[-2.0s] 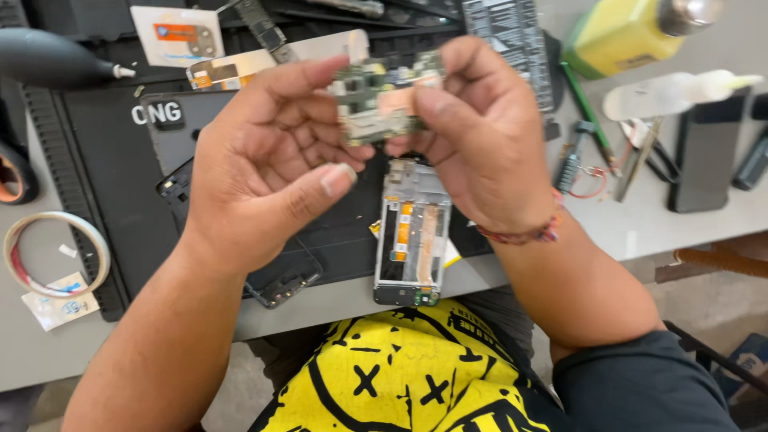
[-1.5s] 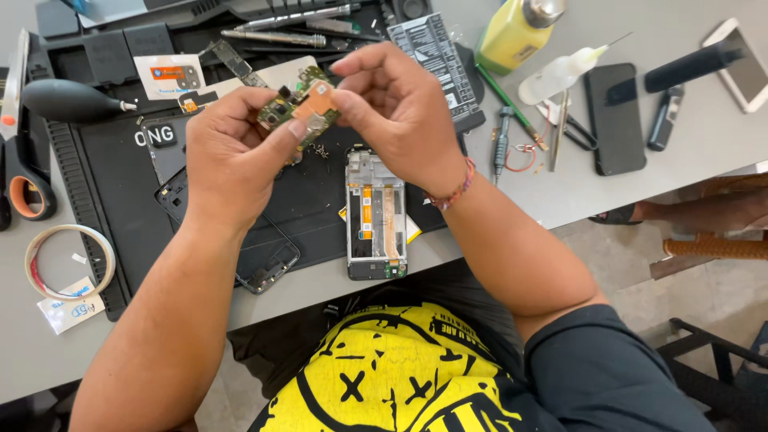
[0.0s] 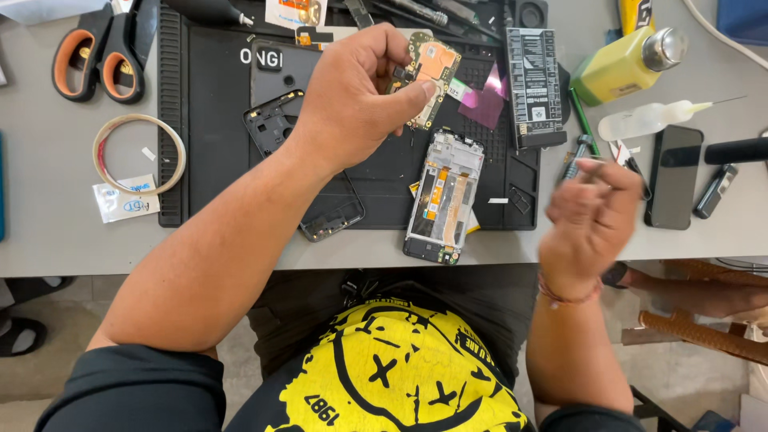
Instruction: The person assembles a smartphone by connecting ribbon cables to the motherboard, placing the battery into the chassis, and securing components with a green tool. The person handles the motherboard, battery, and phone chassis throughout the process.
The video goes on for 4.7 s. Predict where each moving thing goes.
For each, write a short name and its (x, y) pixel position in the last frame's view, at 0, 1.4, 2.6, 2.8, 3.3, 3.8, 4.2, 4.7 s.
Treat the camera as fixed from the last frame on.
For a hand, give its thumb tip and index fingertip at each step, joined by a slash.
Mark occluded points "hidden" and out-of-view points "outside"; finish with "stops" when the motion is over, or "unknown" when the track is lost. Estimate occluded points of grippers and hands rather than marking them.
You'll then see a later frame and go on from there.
right hand: (595, 193)/(585, 176) (464, 143)/(478, 134) (460, 143)/(472, 135) (462, 139)/(477, 132) (455, 146)/(469, 137) (459, 142)/(476, 133) (455, 146)/(468, 137) (470, 144)/(482, 136)

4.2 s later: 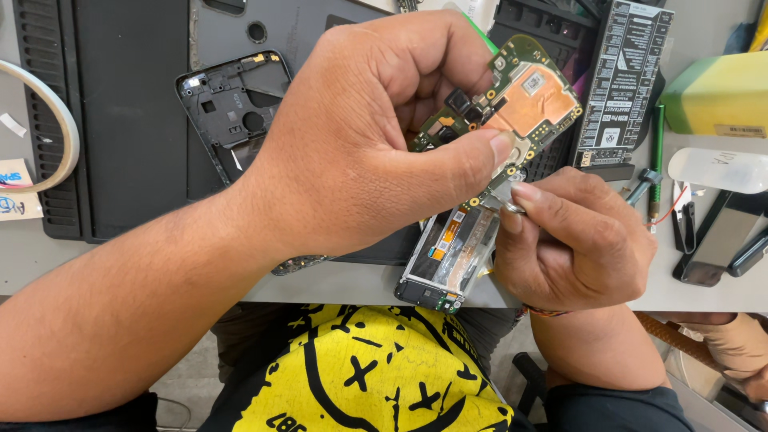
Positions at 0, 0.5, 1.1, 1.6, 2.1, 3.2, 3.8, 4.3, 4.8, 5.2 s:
green phone motherboard with copper shield: (510, 118) (511, 108) (512, 119) (512, 120) (509, 115) (512, 180) (517, 158) (537, 157) (542, 156) (544, 159)
curved metal tweezers: (521, 211) (542, 209) (527, 205) (525, 204) (547, 215) (589, 156) (619, 143) (558, 200) (572, 203) (581, 202)
left hand: (501, 140)/(464, 114) (504, 134)/(464, 107) (504, 143)/(470, 117) (501, 142)/(472, 118) (507, 136)/(461, 114) (503, 188)/(491, 171) (492, 157)/(488, 125) (519, 160)/(502, 146) (520, 166)/(520, 150) (521, 164)/(522, 147)
right hand: (509, 207)/(530, 193) (531, 208)/(552, 195) (515, 196)/(536, 188) (514, 198)/(535, 189) (540, 215)/(556, 197) (533, 145)/(525, 164) (599, 139)/(551, 121) (537, 206)/(572, 183) (543, 197)/(564, 183) (546, 190)/(576, 169)

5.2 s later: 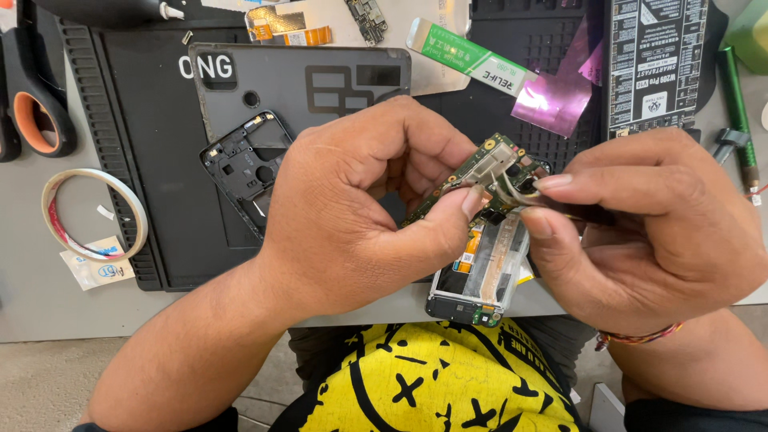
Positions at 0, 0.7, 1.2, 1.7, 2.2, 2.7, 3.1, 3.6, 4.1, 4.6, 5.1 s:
green phone motherboard with copper shield: (494, 182) (493, 185) (494, 186) (493, 186) (477, 203) (468, 125) (498, 113) (501, 133) (440, 80) (444, 107) (448, 106)
curved metal tweezers: (574, 210) (554, 196) (552, 195) (555, 191) (607, 156) (557, 137) (584, 112) (595, 119) (540, 201) (519, 206) (516, 209)
left hand: (471, 191)/(469, 174) (474, 195)/(471, 178) (475, 198)/(469, 182) (473, 197)/(468, 182) (470, 222)/(503, 153) (438, 206)/(439, 56) (456, 180)/(457, 148) (460, 207)/(439, 209) (433, 130)/(383, 180) (433, 149)/(338, 189) (436, 156)/(341, 191)
right hand: (531, 202)/(563, 174) (538, 184)/(561, 182) (534, 187)/(557, 181) (543, 177)/(564, 173) (539, 180)/(537, 132) (491, 162)/(490, 149) (531, 129)/(534, 128) (532, 132)/(527, 126) (534, 221)/(554, 184) (504, 215)/(528, 193) (495, 211)/(521, 190)

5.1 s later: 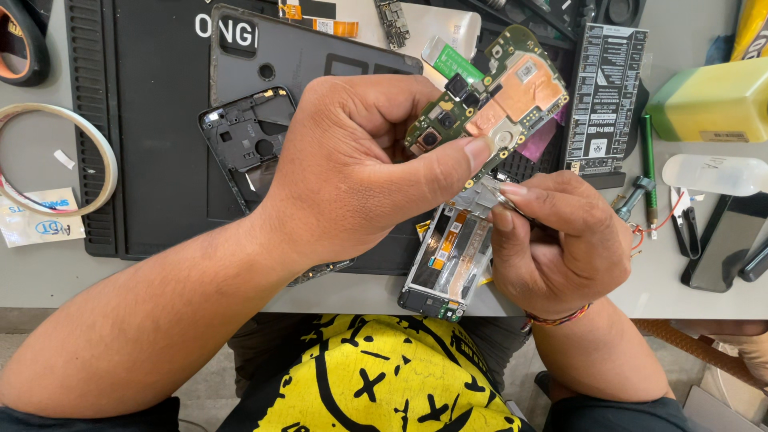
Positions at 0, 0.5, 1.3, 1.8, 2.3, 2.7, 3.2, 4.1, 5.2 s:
green phone motherboard with copper shield: (502, 104) (500, 104) (525, 148) (509, 164) (523, 180) (560, 160) (540, 154) (524, 177) (529, 177)
curved metal tweezers: (514, 208) (547, 203) (587, 165) (582, 172) (619, 163) (657, 152) (634, 165) (623, 169) (638, 171)
left hand: (478, 145)/(391, 163) (477, 143)/(391, 165) (519, 205)/(485, 148) (486, 184)/(459, 184) (482, 137)/(516, 149) (394, 49)/(515, 108) (507, 197)/(490, 172) (478, 192)/(482, 188) (483, 190)/(484, 186)
right hand: (496, 208)/(518, 193) (528, 204)/(554, 187) (542, 182)/(542, 189) (560, 197)/(530, 185) (571, 182)/(558, 166) (613, 166)/(597, 157) (582, 178)/(586, 165) (567, 171)/(576, 175) (586, 179)/(585, 175)

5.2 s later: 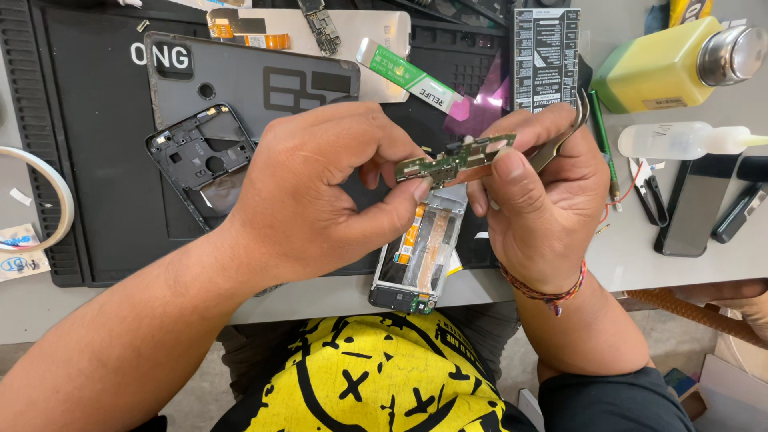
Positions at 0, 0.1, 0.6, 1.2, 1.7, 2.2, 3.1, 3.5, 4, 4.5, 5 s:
green phone motherboard with copper shield: (456, 162) (451, 146) (452, 157) (432, 138) (442, 129) (412, 121) (419, 153) (416, 163) (401, 168) (405, 173) (408, 183)
curved metal tweezers: (553, 144) (581, 128) (535, 98) (485, 88) stops
tiny black camera module: hidden hidden hidden hidden (491, 121) (486, 130) (465, 157) (445, 154) (439, 162) (446, 166) (448, 174)
left hand: (414, 180)/(411, 175) (409, 168)/(404, 166) (416, 159)/(428, 172) (414, 164)/(404, 175) (393, 158)/(421, 140) (410, 138)/(418, 85) (410, 163)/(415, 134) (414, 177)/(429, 153) (418, 177)/(419, 155) (425, 180)/(422, 164) (430, 190)/(437, 170)
right hand: (507, 158)/(513, 154) (540, 137)/(527, 140) (530, 99)/(529, 89) (479, 134)/(477, 139) (496, 124)/(505, 126) (488, 154)/(494, 131) (469, 161)/(478, 153) (453, 158)/(463, 151) (441, 181)/(451, 161) (453, 172)/(462, 165) (457, 174)/(481, 174)

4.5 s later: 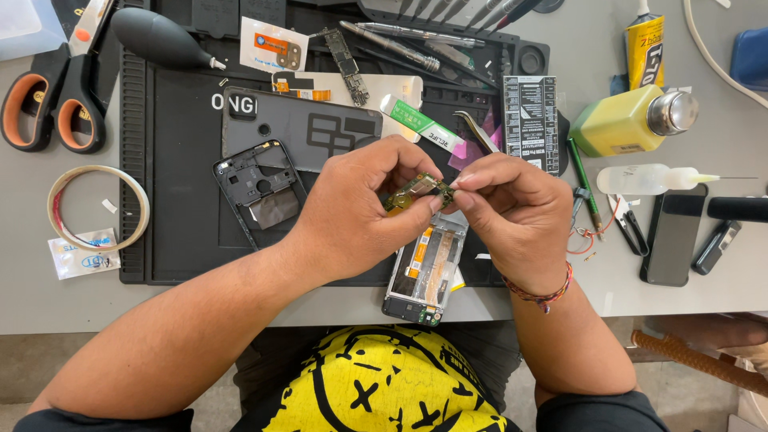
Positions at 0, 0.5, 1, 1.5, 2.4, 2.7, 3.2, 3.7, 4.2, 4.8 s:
green phone motherboard with copper shield: (419, 192) (421, 200) (420, 195) (415, 197) (414, 203) (414, 203) (416, 207) (429, 214) (421, 243) (447, 221)
left hand: (434, 196)/(432, 184) (438, 204)/(443, 188) (432, 203)/(440, 187) (427, 203)/(439, 187) (434, 211)/(441, 196) (430, 212)/(440, 195) (432, 209)/(441, 194) (438, 204)/(438, 176) (440, 229)/(454, 172) (438, 205)/(462, 174)
right hand: (455, 193)/(462, 188) (458, 195)/(477, 195) (457, 198)/(486, 189) (452, 198)/(478, 195) (450, 209)/(477, 190) (451, 208)/(475, 189) (449, 204)/(477, 187) (465, 204)/(493, 178) (461, 231)/(487, 237) (502, 208)/(551, 233)

